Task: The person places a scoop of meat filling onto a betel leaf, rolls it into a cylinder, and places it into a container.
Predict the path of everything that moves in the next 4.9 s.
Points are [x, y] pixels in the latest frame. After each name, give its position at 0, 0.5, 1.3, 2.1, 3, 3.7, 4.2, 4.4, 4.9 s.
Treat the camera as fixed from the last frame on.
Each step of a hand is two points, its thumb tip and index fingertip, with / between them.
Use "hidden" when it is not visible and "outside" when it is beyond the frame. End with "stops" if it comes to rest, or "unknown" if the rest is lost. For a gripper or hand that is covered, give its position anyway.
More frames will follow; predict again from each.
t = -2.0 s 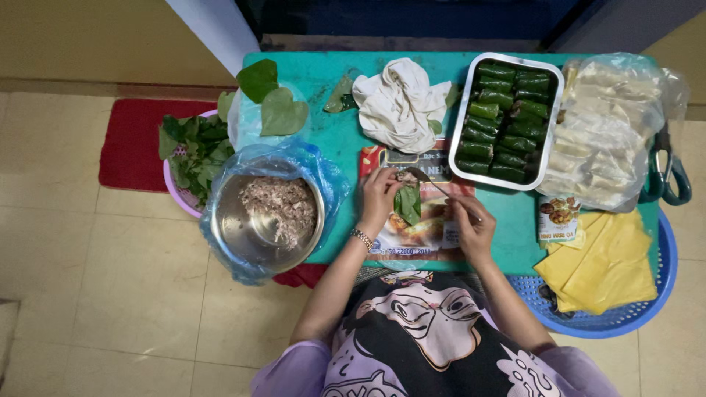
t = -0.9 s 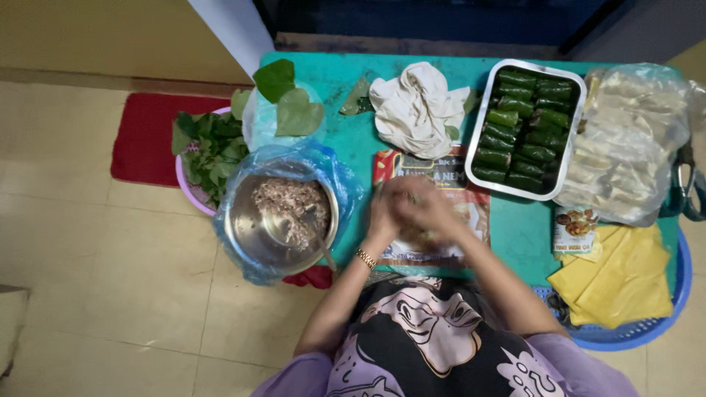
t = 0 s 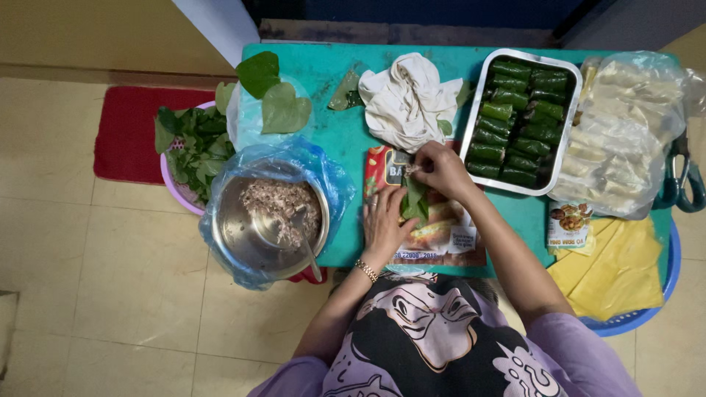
betel leaf wrap: [415, 198] [415, 198] [412, 214] [411, 215] [410, 216] [409, 217] [414, 214] stops
scoop of meat filling: [414, 169] [413, 168] [413, 186] [417, 185] [414, 190] [414, 191] hidden hidden hidden
left hand: [417, 222]/[403, 189] [417, 222]/[417, 199] [408, 211]/[407, 204] [409, 200]/[414, 177] [409, 199]/[408, 181] [410, 204]/[413, 175] [413, 195]/[409, 188] [410, 195]/[407, 193] [411, 201]/[406, 197]
right hand: [418, 175]/[421, 164] [418, 173]/[422, 163] [421, 200]/[417, 181] [427, 191]/[428, 180] [423, 190]/[426, 184] [424, 192]/[426, 187] [422, 198]/[424, 188] [424, 204]/[423, 191] [421, 198]/[424, 184]

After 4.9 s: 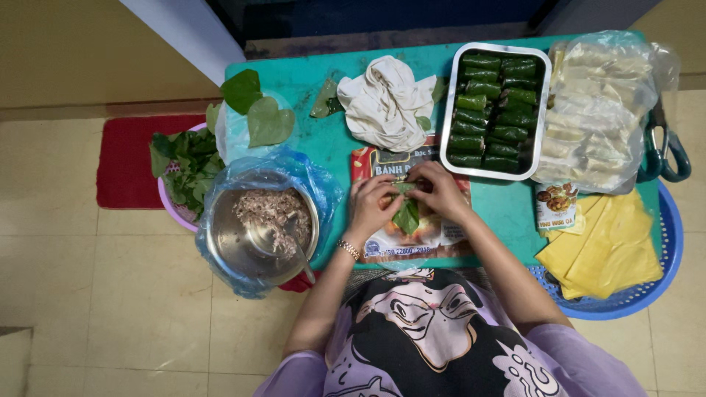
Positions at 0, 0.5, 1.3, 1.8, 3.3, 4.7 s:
left hand: [400, 198]/[395, 194] [402, 191]/[402, 175] [403, 198]/[401, 180] [400, 191]/[398, 172] [400, 207]/[398, 190] [390, 210]/[410, 196]
right hand: [410, 195]/[411, 180] [409, 198]/[411, 184] [413, 198]/[412, 184] [412, 198]/[413, 186] [414, 208]/[410, 195] [418, 198]/[414, 192]

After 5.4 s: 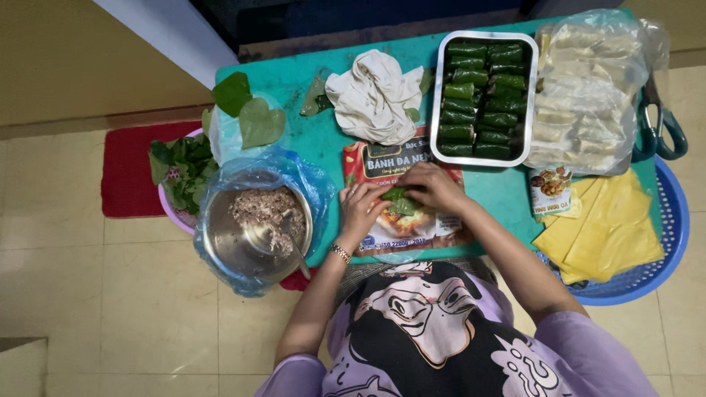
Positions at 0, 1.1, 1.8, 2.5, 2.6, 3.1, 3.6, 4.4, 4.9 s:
left hand: [391, 204]/[389, 186] [399, 195]/[393, 191] [398, 197]/[395, 191] [391, 199]/[394, 184] [398, 204]/[394, 181] [400, 198]/[396, 187] [400, 196]/[395, 186] [410, 208]/[402, 195] [401, 200]/[400, 185]
right hand: [407, 196]/[399, 183] [409, 196]/[404, 183] [408, 195]/[403, 184] [408, 201]/[406, 189] [406, 202]/[407, 192] [406, 203]/[406, 191] [406, 199]/[407, 185] [432, 208]/[426, 192] [416, 207]/[412, 185]

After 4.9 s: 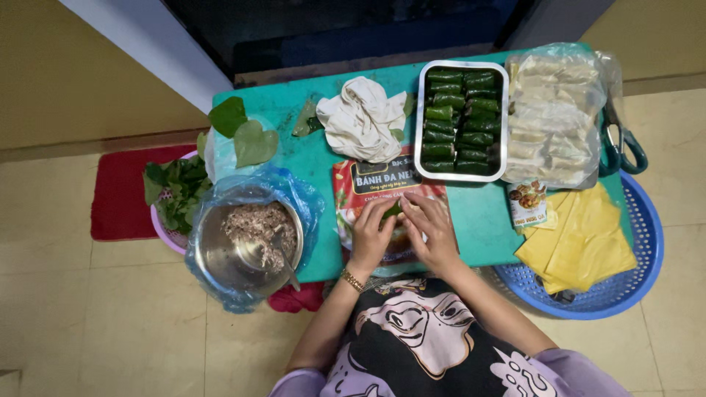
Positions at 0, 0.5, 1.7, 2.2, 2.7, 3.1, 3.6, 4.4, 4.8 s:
betel leaf wrap: [392, 212] [392, 205] [406, 205] [418, 206] [492, 230] [572, 272] [574, 272] [461, 220] [428, 207]
left hand: [393, 216]/[391, 202] [398, 209]/[391, 195] [397, 215]/[403, 201] [419, 214]/[419, 195] [479, 232]/[484, 218] [541, 268]/[555, 257] [540, 265]/[554, 252] [455, 224]/[452, 206] [429, 211]/[421, 196]
right hand: [408, 223]/[403, 202] [414, 214]/[409, 201] [421, 205]/[421, 201] [444, 206]/[435, 194] [507, 215]/[507, 207] [581, 251]/[585, 244] [584, 269]/[589, 254] [483, 228]/[481, 201] [460, 223]/[446, 199]

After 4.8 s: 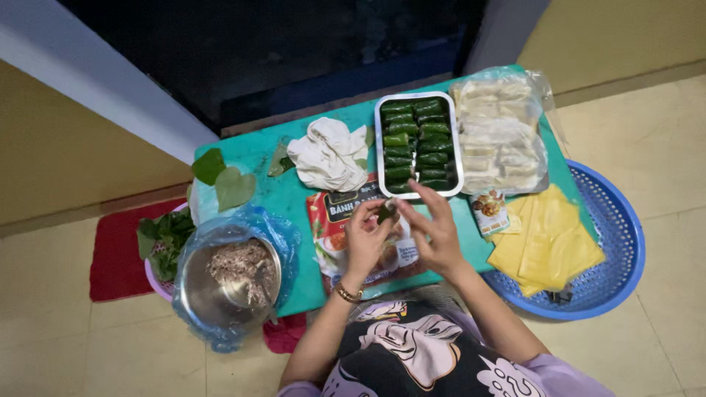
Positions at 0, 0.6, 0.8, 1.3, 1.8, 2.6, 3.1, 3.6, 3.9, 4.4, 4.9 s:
betel leaf wrap: [386, 211] [370, 190] [367, 189] [379, 187] [405, 196] [443, 154] [403, 172] stops
white cloth: [329, 154] [329, 154] [329, 154] [329, 154] [329, 154] [329, 154] [329, 154] [336, 163] [347, 166] [360, 154] [371, 216]
pale heart-shaped betel leaf: [234, 187] [234, 187] [234, 187] [234, 187] [234, 187] [234, 187] [234, 187] [254, 187] [276, 193] [282, 188] [354, 231]
left hand: [392, 216]/[384, 203] [378, 205]/[375, 188] [375, 202]/[375, 190] [390, 207]/[391, 193] [405, 210]/[406, 203] [400, 213]/[403, 206] [365, 233]/[366, 219] [255, 193]/[256, 187] [269, 178]/[272, 179] [271, 177]/[265, 177] [346, 224]/[346, 226]
right hand: [416, 223]/[398, 200] [401, 217]/[399, 193] [400, 216]/[392, 197] [407, 196]/[400, 192] [417, 212]/[411, 206] [453, 163]/[451, 158] [395, 169]/[392, 173] [345, 163]/[345, 145] [341, 194]/[338, 148] [364, 160]/[364, 142] [376, 214]/[382, 180]

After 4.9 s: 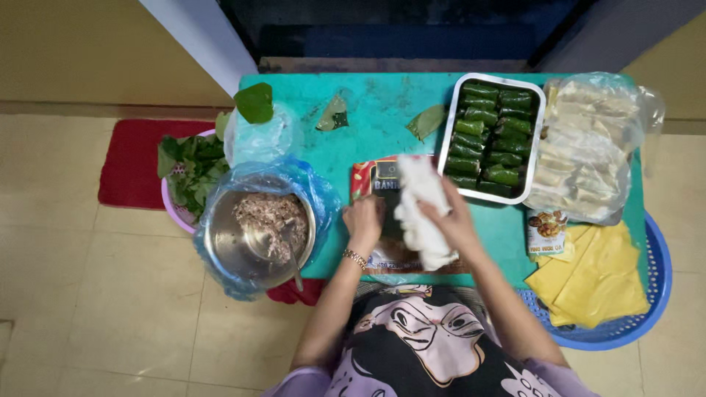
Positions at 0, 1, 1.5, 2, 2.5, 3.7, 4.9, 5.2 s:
white cloth: [424, 212] [424, 240] [432, 229] [486, 243] [432, 226] [499, 252] stops
pale heart-shaped betel leaf: [388, 217] hidden hidden [422, 207] hidden [387, 241] [369, 200] [366, 208]
torn betel leaf piece: [426, 121] [426, 121] [426, 121] [426, 121] [426, 121] [426, 121] [414, 198] [420, 228]
left hand: [380, 207]/[379, 209] [383, 205]/[385, 204] [381, 208]/[381, 209] [396, 208]/[393, 206] [375, 224]/[377, 205] [378, 228]/[379, 228] [409, 212]/[412, 204] [407, 207]/[402, 193]
right hand: [422, 207]/[436, 173] [396, 261]/[386, 235] [407, 239]/[398, 215] [479, 246]/[481, 227] [407, 238]/[398, 212] [441, 185]/[434, 169] [424, 213]/[428, 211] [437, 218]/[433, 213]

